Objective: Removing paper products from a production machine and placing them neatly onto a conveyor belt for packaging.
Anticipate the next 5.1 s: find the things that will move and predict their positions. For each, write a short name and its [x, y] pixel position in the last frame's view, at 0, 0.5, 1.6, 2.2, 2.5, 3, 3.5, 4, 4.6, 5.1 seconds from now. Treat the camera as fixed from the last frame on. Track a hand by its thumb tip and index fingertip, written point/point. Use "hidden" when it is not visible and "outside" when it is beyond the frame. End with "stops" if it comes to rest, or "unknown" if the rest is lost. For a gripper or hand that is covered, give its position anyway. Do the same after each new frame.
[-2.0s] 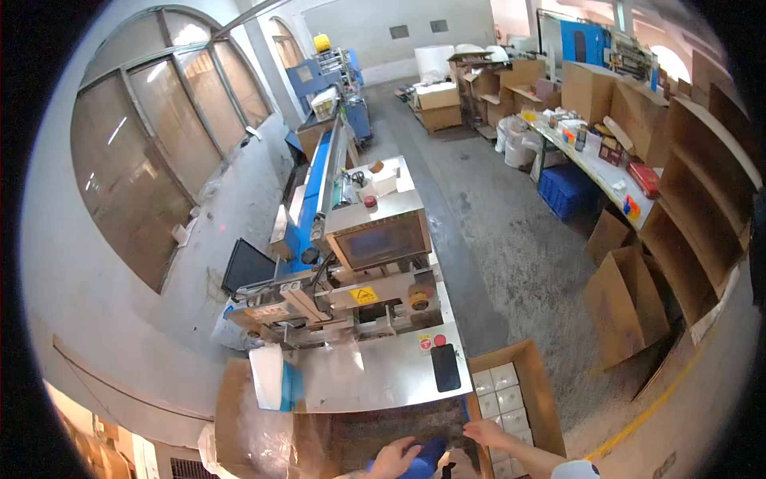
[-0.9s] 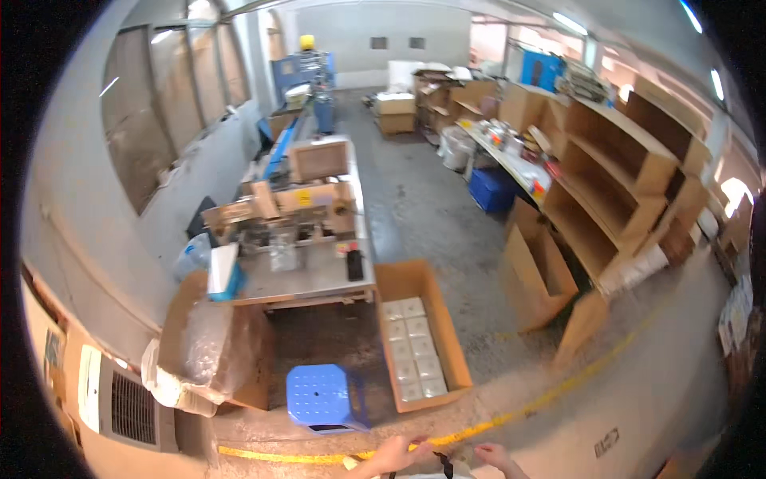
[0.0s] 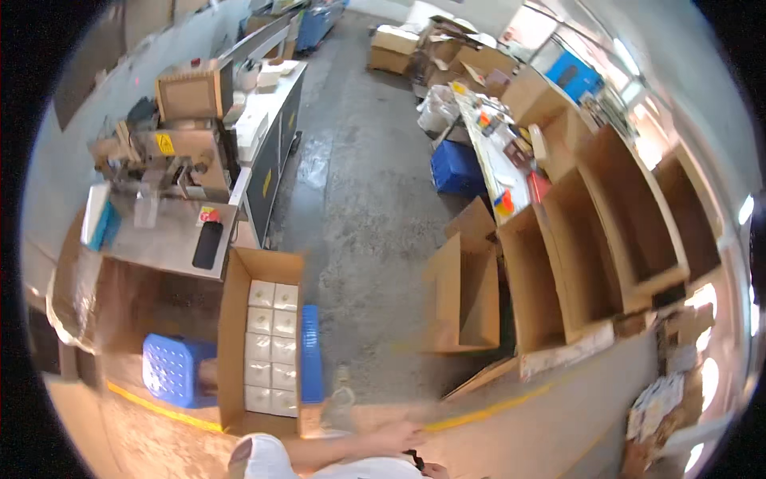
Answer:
yellow tape-wrapped cylindrical weight: hidden hidden hidden [292, 2] [292, 2] [292, 2] [292, 2] [292, 2] outside outside
left hand: [429, 443]/[430, 436] [448, 290]/[445, 297] [408, 73]/[406, 78] [390, 42]/[388, 47] [371, 28]/[370, 32] [348, 17]/[347, 20] outside/[296, 2] [277, 4]/[274, 9] [284, 5]/[283, 9] outside/[287, 1]
right hand: [423, 467]/[422, 467] [446, 347]/[444, 345] [420, 149]/[421, 152] [392, 76]/[392, 79] [376, 64]/[375, 67] [372, 64]/[373, 66] [342, 28]/[341, 30] [308, 3]/[306, 3] outside outside

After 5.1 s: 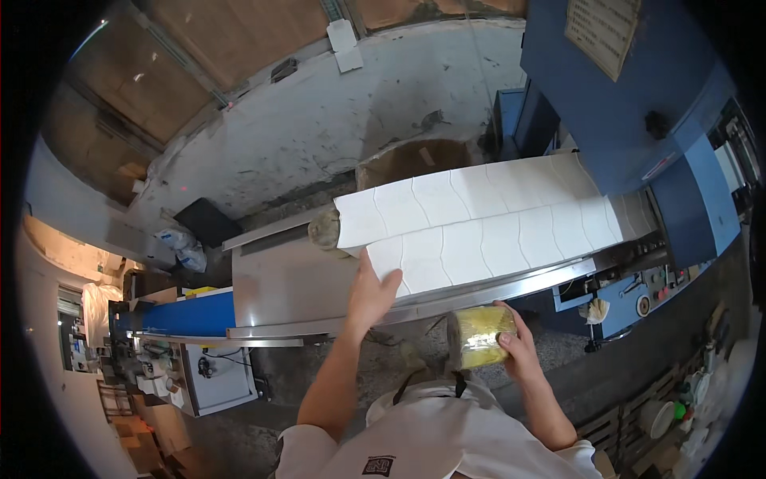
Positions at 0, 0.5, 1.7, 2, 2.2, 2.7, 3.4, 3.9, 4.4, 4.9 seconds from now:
yellow tape-wrapped cylindrical weight: [480, 336] [393, 335] [484, 335] [456, 337] [429, 327] [437, 319] [510, 324] [485, 318] [472, 318] [529, 316]
white paper napkin stack: [385, 266] [365, 280] [247, 300] stops
white paper napkin stack: [423, 260] [423, 260] [422, 257] [410, 264] [369, 280] [287, 298] [277, 299] stops
white paper napkin stack: [463, 253] [463, 253] [463, 253] [463, 253] [463, 253] [463, 253] [459, 250] [394, 275] [317, 292] [313, 294]
left hand: [402, 272]/[369, 251] [339, 291]/[335, 266] [437, 268]/[407, 244] [409, 278]/[391, 252] [344, 295]/[344, 273] [345, 311]/[336, 293] [472, 265]/[440, 242] [367, 287]/[354, 263] [366, 306]/[357, 295] [515, 255]/[472, 236]
right hand: [504, 338]/[499, 304] [409, 330]/[407, 298] [511, 326]/[488, 304] [479, 328]/[458, 301] [449, 317]/[435, 290] [453, 310]/[447, 283] [538, 313]/[508, 291] [513, 303]/[483, 284] [496, 302]/[471, 282] [566, 301]/[527, 284]

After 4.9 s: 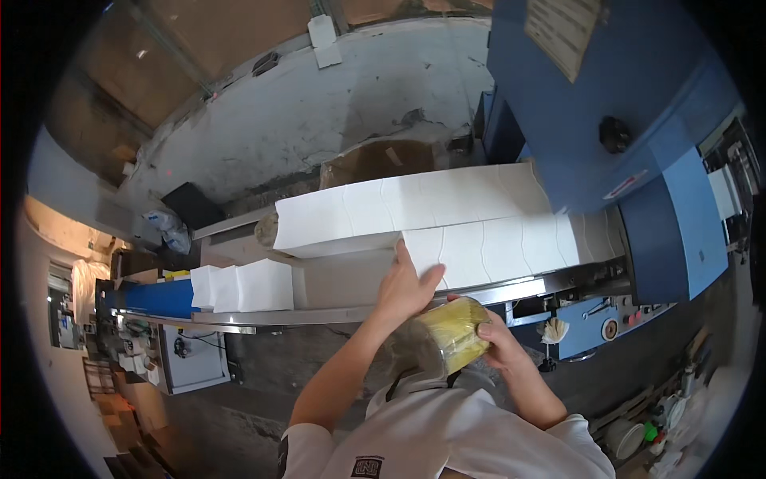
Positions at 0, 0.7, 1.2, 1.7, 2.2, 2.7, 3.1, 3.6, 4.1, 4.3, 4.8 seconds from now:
yellow tape-wrapped cylindrical weight: [450, 335] [420, 331] [431, 329] [494, 337] [479, 340] [460, 348] [479, 358] [526, 348] [521, 347] [490, 319] [474, 267]
white paper napkin stack: [423, 257] [329, 279] [297, 284] [290, 284] stops
white paper napkin stack: [463, 255] [463, 255] [463, 255] [461, 249] [389, 268] [339, 274] stops
white napkin stack with gold logo: [503, 249] [503, 249] [503, 249] [503, 249] [503, 249] [503, 249] [491, 254] [497, 249] [469, 262] [392, 290] [352, 338]
left hand: [446, 270]/[407, 245] [308, 290]/[301, 271] [362, 298]/[355, 286] [475, 266]/[437, 238] [367, 278]/[364, 261] [396, 297]/[389, 283] [494, 254]/[469, 242] [507, 255]/[465, 225] [448, 271]/[437, 244] [369, 314]/[358, 276] [337, 355]/[344, 318]
right hand: [484, 328]/[455, 301] [451, 318]/[427, 298] [461, 320]/[439, 297] [527, 332]/[500, 304] [514, 333]/[480, 305] [488, 342]/[468, 313] [511, 354]/[488, 321] [557, 342]/[527, 318] [549, 343]/[524, 315] [510, 327]/[513, 276] [486, 279]/[493, 233]

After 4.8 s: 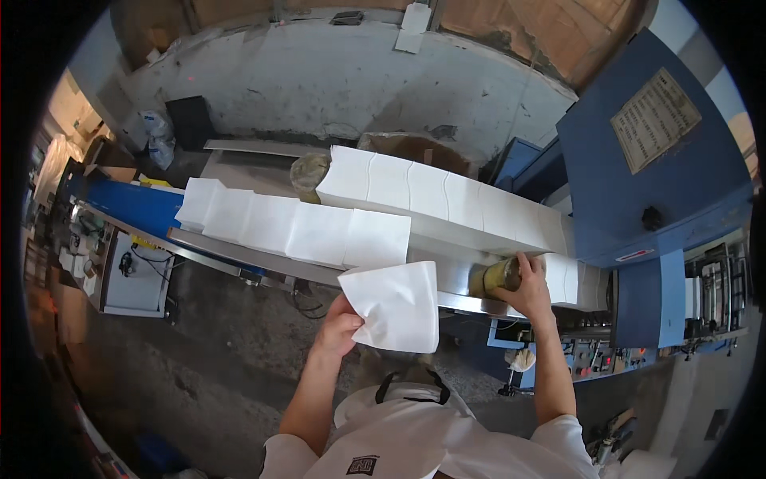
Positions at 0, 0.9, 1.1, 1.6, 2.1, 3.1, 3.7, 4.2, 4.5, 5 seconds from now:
white napkin stack with gold logo: [393, 307] [494, 418] [518, 457] outside hidden [89, 238] [76, 231] [87, 191] [93, 196] [83, 193]
left hand: [358, 322]/[373, 285] [444, 410]/[454, 371] [451, 424]/[469, 408] [283, 466]/outside [139, 407]/[120, 412] [104, 250]/[131, 244] [104, 242]/[110, 240] [111, 283]/[115, 286] [111, 282]/[116, 287] [109, 272]/[113, 274]
right hand: [503, 291]/[523, 255] [475, 421]/[499, 382] [491, 432]/[517, 427] outside [174, 447]/[160, 460] [135, 255]/[147, 236] [112, 233]/[123, 223] [105, 191]/[113, 188] [107, 198]/[116, 195] [110, 197]/[113, 198]

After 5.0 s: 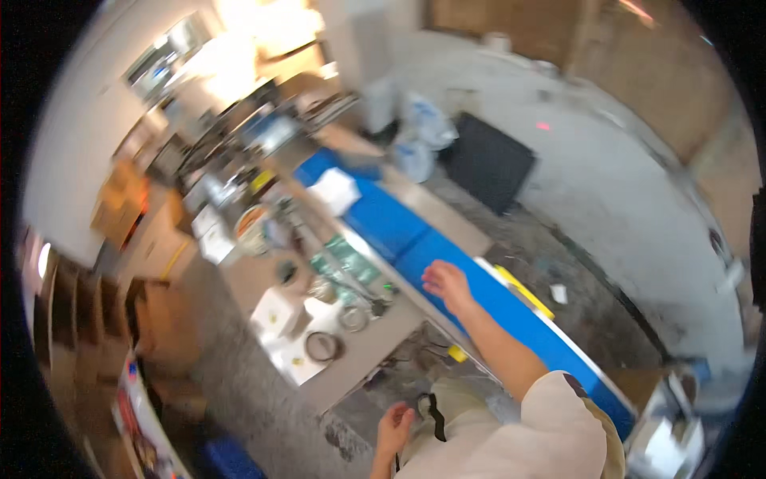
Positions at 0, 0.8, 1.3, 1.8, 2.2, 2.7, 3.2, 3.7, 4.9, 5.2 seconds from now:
white paper napkin stack: [656, 445] [656, 445] [664, 435] [655, 420] [609, 464] [480, 368] [370, 216] [327, 190] hidden hidden
white paper napkin stack: [666, 448] [666, 448] [666, 448] [666, 448] [666, 448] [666, 448] [666, 448] [666, 448] [658, 433] [649, 424]
white paper napkin stack: [678, 459] [678, 459] [670, 454] [676, 455] [676, 455] hidden hidden hidden [666, 448] [672, 449]
left hand: [415, 413]/[410, 408] [614, 425]/[604, 413] [640, 420]/[630, 417] [617, 415]/[613, 397] [559, 445]/[563, 421] [416, 407]/[413, 395] [411, 420]/[402, 418] [422, 417]/[415, 408] [633, 424]/[627, 422] [618, 420]/[615, 409]
right hand: [438, 268]/[435, 266] [664, 468]/[663, 463] [679, 457]/[672, 459] [690, 449]/[694, 441] [615, 424]/[593, 400] [488, 335]/[489, 307] [390, 221]/[398, 221] [461, 282]/[456, 280] [676, 451]/[665, 454] [681, 448]/[684, 443]

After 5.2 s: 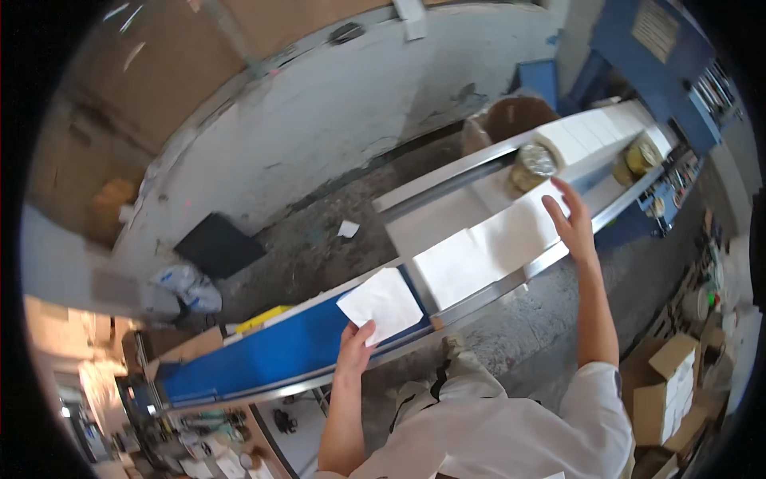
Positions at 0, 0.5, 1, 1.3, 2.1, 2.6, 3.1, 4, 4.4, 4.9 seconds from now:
white paper napkin stack: [379, 307] [253, 446] [196, 417] [176, 389] stops
white paper napkin stack: [450, 268] [450, 268] [450, 268] [450, 268] [450, 268] [450, 268] [450, 268] [371, 313] [265, 420] [199, 405]
left hand: [375, 323]/[375, 310] [293, 427]/[290, 409] [278, 458]/[282, 453] [315, 463]/[320, 461] outside [284, 449]/[289, 447] [325, 384]/[329, 373] [370, 327]/[370, 309] [294, 414]/[291, 393] [272, 447]/[277, 442]
right hand: [548, 205]/[554, 188] [280, 400]/[280, 375] [212, 389]/[212, 377] [186, 377]/[191, 367] [181, 379]/[187, 375] [214, 370]/[218, 370] [408, 317]/[411, 306] [495, 232]/[497, 207] [285, 380]/[286, 361] [216, 388]/[215, 373]

